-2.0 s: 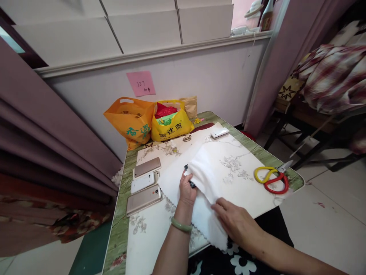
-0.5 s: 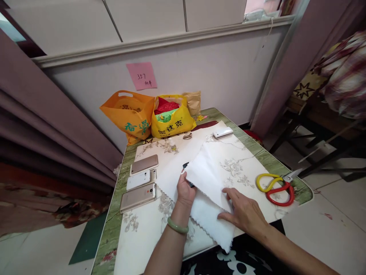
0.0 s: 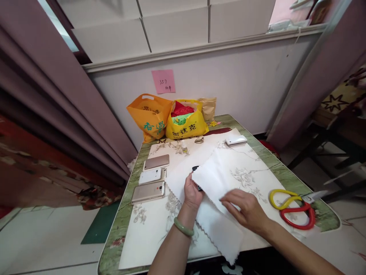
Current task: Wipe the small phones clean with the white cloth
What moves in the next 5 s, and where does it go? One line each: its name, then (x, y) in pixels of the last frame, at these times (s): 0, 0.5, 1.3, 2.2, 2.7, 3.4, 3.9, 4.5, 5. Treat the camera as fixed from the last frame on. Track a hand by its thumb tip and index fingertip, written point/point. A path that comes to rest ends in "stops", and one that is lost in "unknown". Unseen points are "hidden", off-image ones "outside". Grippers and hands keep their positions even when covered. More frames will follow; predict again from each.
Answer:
small black phone with blue back: (198, 179) (201, 183) (200, 184) (203, 183) (199, 174) (204, 183) (201, 174) (203, 181) (207, 185)
white cloth: (213, 195) (208, 202) (209, 196) (211, 198) (212, 200) stops
left hand: (193, 172)/(199, 170) (187, 169)/(202, 169) (187, 170)/(198, 169) (189, 169)/(202, 166) (186, 170)/(200, 167) (191, 168)/(206, 167) (187, 169)/(201, 165) (190, 169)/(204, 166) (195, 169)/(210, 168)
right hand: (226, 204)/(220, 202) (201, 197)/(197, 174) (203, 193)/(196, 178) (205, 183)/(200, 169) (210, 190)/(202, 189) (213, 173)/(207, 168) (205, 188)/(203, 188) (209, 178)/(207, 179) (212, 173)/(208, 170)

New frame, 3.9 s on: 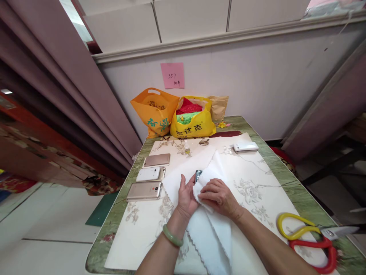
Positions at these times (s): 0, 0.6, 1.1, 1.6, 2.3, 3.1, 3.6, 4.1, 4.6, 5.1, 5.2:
small black phone with blue back: (200, 181) (201, 190) (204, 196) (200, 180) (204, 193) (200, 186) (205, 189) (213, 191) stops
left hand: (186, 174)/(201, 171) (188, 174)/(204, 172) (193, 175)/(210, 177) (186, 174)/(201, 173) (190, 174)/(207, 177) (199, 179)/(203, 175) (207, 184)/(206, 181) (211, 187)/(210, 189) (210, 186)/(209, 188) (212, 188)/(211, 190) (208, 185)/(208, 188)
right hand: (202, 199)/(199, 198) (208, 187)/(205, 188) (211, 183)/(208, 178) (204, 194)/(200, 194) (211, 184)/(207, 179) (224, 174)/(223, 174) (213, 181)/(213, 182) (216, 179)/(218, 183) (218, 177)/(218, 184) (215, 179)/(216, 185) (213, 181)/(216, 187)

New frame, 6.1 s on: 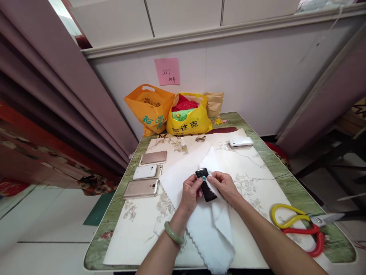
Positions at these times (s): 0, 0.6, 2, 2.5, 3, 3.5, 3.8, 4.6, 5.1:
small black phone with blue back: (206, 184) (204, 182) (209, 182) (210, 184) (207, 180) (208, 182) (205, 180) (205, 180) (197, 175)
left hand: (201, 178)/(202, 180) (200, 177)/(201, 179) (207, 183)/(207, 190) (211, 183)/(210, 190) (208, 180)/(207, 188) (211, 182)/(208, 184) (205, 179)/(206, 180) (207, 179)/(206, 181) (199, 175)/(198, 175)
right hand: (208, 178)/(212, 183) (208, 177)/(211, 183) (218, 168)/(219, 176) (216, 169)/(218, 177) (219, 171)/(218, 180) (219, 169)/(220, 180) (209, 176)/(211, 181) (208, 176)/(212, 182) (204, 184)/(210, 187)

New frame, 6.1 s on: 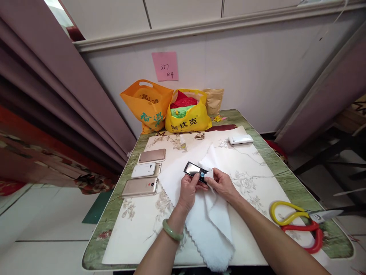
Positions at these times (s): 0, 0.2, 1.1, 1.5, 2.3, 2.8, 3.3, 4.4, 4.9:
right hand: (206, 178)/(212, 181) (208, 175)/(212, 183) (208, 176)/(211, 184) (230, 164)/(227, 171) (203, 184)/(208, 176) (204, 185)/(207, 179) (205, 182)/(210, 183) (204, 183)/(208, 181) (205, 180)/(208, 182)

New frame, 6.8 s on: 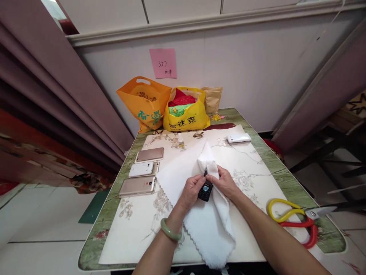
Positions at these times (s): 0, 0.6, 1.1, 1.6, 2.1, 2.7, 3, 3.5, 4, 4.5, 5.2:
small black phone with blue back: (206, 186) (206, 177) (201, 178) (202, 178) (201, 177) (207, 175) (206, 175) (209, 173) (204, 172) (204, 176) (203, 178)
left hand: (206, 179)/(206, 186) (200, 174)/(200, 173) (204, 177)/(200, 175) (205, 177)/(202, 175) (204, 176)/(200, 175) (210, 183)/(204, 171) (209, 181)/(204, 173) (204, 176)/(206, 178) (199, 173)/(203, 180) (204, 179)/(207, 182) (207, 180)/(208, 183)
right hand: (207, 177)/(208, 172) (228, 161)/(216, 169) (210, 174)/(210, 170) (210, 172)/(211, 173) (208, 175)/(210, 171) (217, 164)/(215, 167) (208, 176)/(212, 165) (226, 161)/(213, 166) (226, 165)/(210, 160) (212, 170)/(212, 172) (207, 175)/(211, 170)

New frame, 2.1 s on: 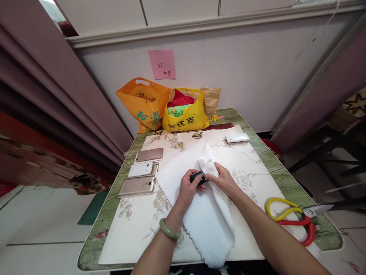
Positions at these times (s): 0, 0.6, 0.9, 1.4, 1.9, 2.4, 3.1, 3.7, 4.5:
small black phone with blue back: (200, 177) (205, 175) (205, 174) (208, 173) (203, 172) (203, 175) (202, 177) (203, 170) (195, 179)
left hand: (202, 175)/(199, 175) (209, 182)/(203, 171) (208, 181)/(203, 173) (203, 176)/(205, 178) (198, 173)/(202, 180) (203, 178)/(206, 182) (205, 180)/(207, 182) (203, 178)/(197, 170) (203, 184)/(197, 169)
right hand: (207, 175)/(209, 171) (216, 164)/(213, 167) (207, 176)/(211, 165) (224, 161)/(212, 166) (224, 165)/(209, 160) (211, 169)/(211, 172) (206, 174)/(210, 170) (229, 158)/(227, 164) (200, 177)/(196, 172)

